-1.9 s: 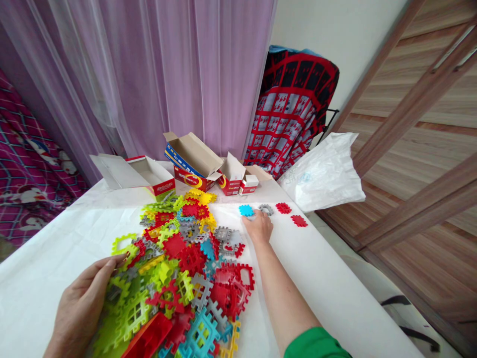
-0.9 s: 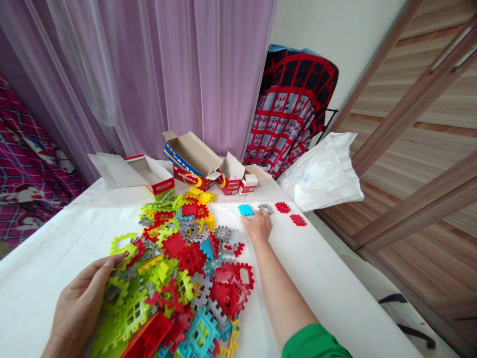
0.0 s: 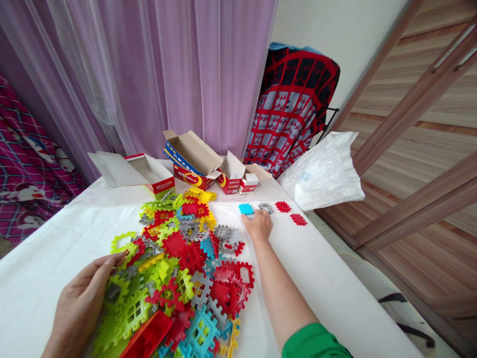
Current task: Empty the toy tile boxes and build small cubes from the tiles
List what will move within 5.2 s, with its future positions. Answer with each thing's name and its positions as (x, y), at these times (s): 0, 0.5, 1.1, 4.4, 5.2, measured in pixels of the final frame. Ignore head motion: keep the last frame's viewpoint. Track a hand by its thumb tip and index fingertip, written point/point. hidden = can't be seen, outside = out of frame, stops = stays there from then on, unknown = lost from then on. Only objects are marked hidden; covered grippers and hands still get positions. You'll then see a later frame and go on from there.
right hand: (245, 215)/(253, 212) (250, 211)/(255, 209) (245, 235)/(244, 229) (281, 228)/(285, 224) (237, 259)/(234, 238)

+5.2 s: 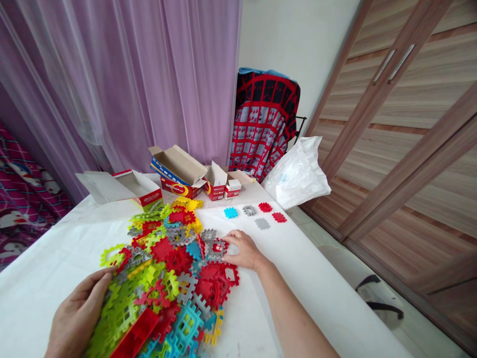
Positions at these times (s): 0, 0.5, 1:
gray open frame tile: (220, 247) (236, 231) (238, 233)
right hand: (223, 260)/(220, 241) (244, 231)/(241, 240) (237, 237)/(244, 231)

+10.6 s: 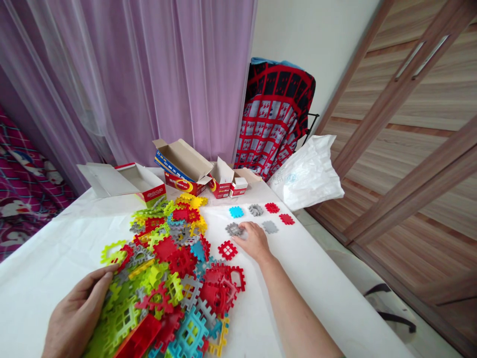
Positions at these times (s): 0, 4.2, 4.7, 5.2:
gray lattice tile: (233, 230) (257, 208) stops
right hand: (235, 237)/(237, 229) (257, 216)/(265, 207) (264, 211)/(268, 206) (268, 229)/(270, 224)

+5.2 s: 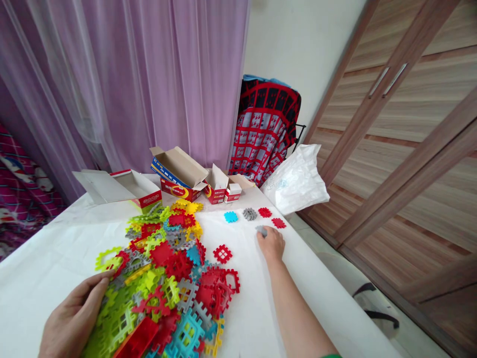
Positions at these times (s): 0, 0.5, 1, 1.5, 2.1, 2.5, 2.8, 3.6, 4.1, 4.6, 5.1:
bunch of red tiles: (218, 289) (218, 289) (218, 289) (214, 289) (222, 272) (223, 272) (227, 274) stops
right hand: (261, 233)/(263, 228) (263, 235)/(269, 230) (267, 239)/(267, 231) (217, 292)/(213, 277) (233, 263)/(225, 259) (220, 296)/(217, 297) (208, 328)/(197, 312) (256, 255)/(257, 248) (254, 263)/(252, 249) (256, 260)/(257, 247) (256, 258)/(251, 243)

